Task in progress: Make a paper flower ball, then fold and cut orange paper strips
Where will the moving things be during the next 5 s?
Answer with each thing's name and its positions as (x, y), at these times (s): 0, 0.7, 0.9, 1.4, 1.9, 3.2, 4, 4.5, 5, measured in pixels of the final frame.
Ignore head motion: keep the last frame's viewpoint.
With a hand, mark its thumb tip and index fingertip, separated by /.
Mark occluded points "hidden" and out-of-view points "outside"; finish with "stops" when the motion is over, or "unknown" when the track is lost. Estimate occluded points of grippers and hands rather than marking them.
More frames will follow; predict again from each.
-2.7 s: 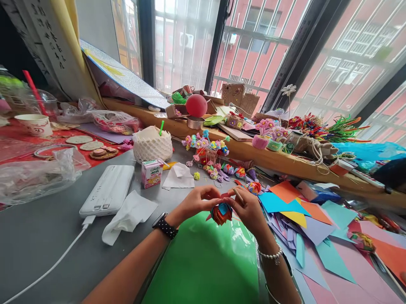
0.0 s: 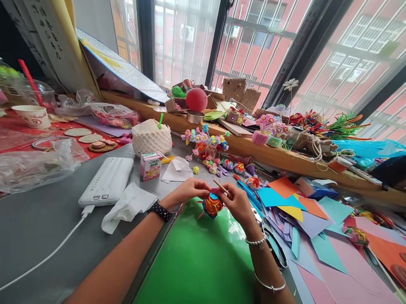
multicolored paper flower ball: (213, 204) (216, 200) (215, 198) (216, 197) (214, 191) (210, 187) (212, 187) (217, 182) (215, 183)
thin wooden stick: (224, 189) (228, 187) (230, 186) (231, 186) (231, 187) (228, 186) (229, 187) (233, 186) (236, 186)
left hand: (212, 195)/(213, 195) (217, 192)/(218, 189) (220, 198)/(219, 189) (218, 197)/(219, 186) (218, 189)/(214, 180) (210, 176)/(209, 182) (218, 194)/(216, 180) (217, 190)/(218, 176) (215, 192)/(218, 177)
right hand: (216, 193)/(216, 194) (221, 189)/(219, 189) (222, 187)/(220, 188) (223, 188)/(221, 190) (228, 190)/(220, 184) (220, 187)/(218, 184) (221, 187)/(220, 183) (222, 189)/(227, 184) (224, 191)/(228, 187)

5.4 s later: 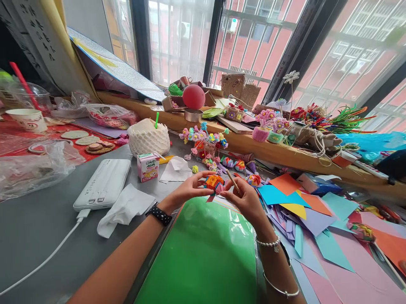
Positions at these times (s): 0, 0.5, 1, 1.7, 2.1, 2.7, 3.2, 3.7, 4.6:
thin wooden stick: (235, 184) (232, 184) (234, 184) (234, 195) (233, 196) (234, 198) (239, 196) (240, 197) (242, 206)
left hand: (214, 192)/(217, 174) (219, 195)/(220, 180) (217, 193)/(217, 177) (217, 195)/(218, 178) (218, 197)/(218, 178) (219, 198)/(220, 181) (215, 188)/(212, 170) (215, 191)/(218, 193) (215, 195)/(218, 195)
right hand: (220, 192)/(226, 190) (220, 190)/(225, 192) (224, 185)/(223, 193) (222, 191)/(223, 189) (221, 193)/(222, 192) (221, 193)/(223, 196) (222, 189)/(223, 193) (218, 192)/(219, 196) (215, 195)/(222, 203)

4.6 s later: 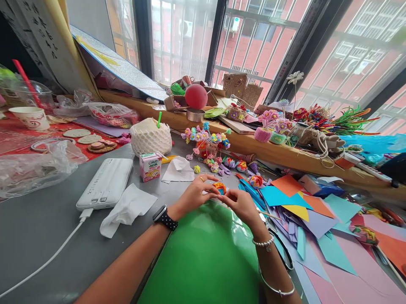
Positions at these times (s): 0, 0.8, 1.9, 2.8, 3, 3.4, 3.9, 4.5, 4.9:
thin wooden stick: (244, 208) (241, 196) (239, 198) (238, 197) (238, 196) (237, 196) (237, 198) (240, 198) (235, 192)
left hand: (218, 196)/(220, 196) (205, 169)/(211, 172) (216, 184)/(217, 178) (217, 187)/(217, 177) (216, 187)/(218, 177) (214, 182)/(216, 174) (217, 193)/(217, 176) (217, 193)/(217, 175) (215, 187)/(216, 174)
right hand: (217, 196)/(224, 204) (226, 187)/(227, 191) (217, 194)/(223, 196) (217, 198)/(228, 201) (218, 198)/(229, 201) (217, 195)/(229, 200) (217, 197)/(222, 201) (217, 197)/(226, 201) (217, 198)/(226, 198)

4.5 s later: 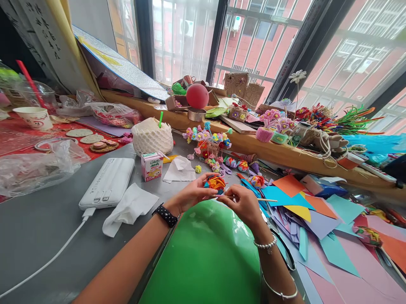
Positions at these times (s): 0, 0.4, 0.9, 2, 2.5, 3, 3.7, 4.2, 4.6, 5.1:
thin wooden stick: (241, 198) (237, 192) (234, 189) (237, 181) (235, 183) (235, 182) (235, 187) (229, 193) (229, 195) (223, 196)
left hand: (218, 193)/(218, 175) (217, 187)/(218, 174) (218, 192)/(221, 179) (220, 204)/(224, 178) (220, 196)/(220, 178) (216, 183)/(217, 187) (209, 173)/(207, 171) (216, 186)/(220, 184) (217, 187)/(221, 181) (216, 194)/(221, 185)
right hand: (218, 197)/(227, 201) (218, 198)/(227, 198) (220, 195)/(228, 197) (222, 197)/(228, 178) (223, 194)/(226, 178) (226, 190)/(226, 182) (229, 187)/(230, 191) (226, 188)/(226, 191) (228, 187)/(227, 191) (222, 189)/(223, 196)

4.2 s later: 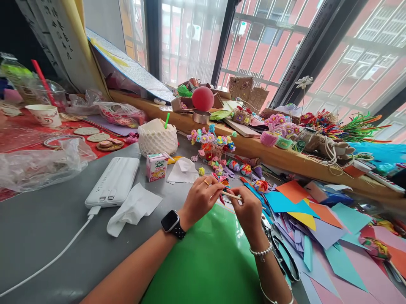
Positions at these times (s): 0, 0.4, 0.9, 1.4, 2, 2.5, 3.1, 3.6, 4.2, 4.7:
multicolored paper flower ball: (222, 183) (224, 184) (222, 188) (222, 191) (225, 205) (221, 211) (220, 218) stops
thin wooden stick: (233, 197) (233, 198) (227, 200) (226, 200) (243, 196) (243, 197) (235, 201) (234, 202) (233, 200) (234, 198)
left hand: (220, 189)/(224, 187) (221, 190)/(225, 184) (220, 197)/(225, 189) (225, 195)/(225, 191) (229, 198)/(226, 196) (228, 197)/(224, 198) (224, 202)/(221, 201) stops
right hand: (230, 191)/(229, 195) (232, 190)/(231, 194) (227, 192)/(227, 199) (227, 192)/(224, 190) (230, 192)/(232, 201) (228, 197)/(227, 200) (223, 202)/(224, 204) stops

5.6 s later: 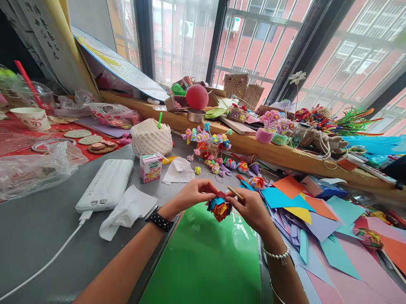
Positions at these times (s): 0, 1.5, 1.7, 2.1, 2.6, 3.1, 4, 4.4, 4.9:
multicolored paper flower ball: (219, 208) (219, 210) (219, 210) (219, 210) (221, 198) (222, 192) (225, 193) (223, 185) (218, 183)
thin wooden stick: (238, 195) (232, 194) (230, 196) (226, 197) (237, 192) (249, 186) (248, 186) (245, 186) (241, 187)
left hand: (221, 196)/(218, 196) (220, 199)/(218, 199) (220, 197)/(218, 198) (217, 197)/(220, 198) (219, 187)/(219, 174) (223, 194)/(221, 178) (226, 205)/(221, 170) (227, 195)/(224, 174) (222, 193)/(220, 173)
right hand: (225, 197)/(224, 201) (226, 200)/(226, 204) (227, 199)/(226, 205) (226, 199)/(225, 203) (230, 192)/(229, 194) (233, 185)/(231, 185) (237, 190)/(232, 187) (236, 186)/(230, 178) (236, 195)/(225, 181)

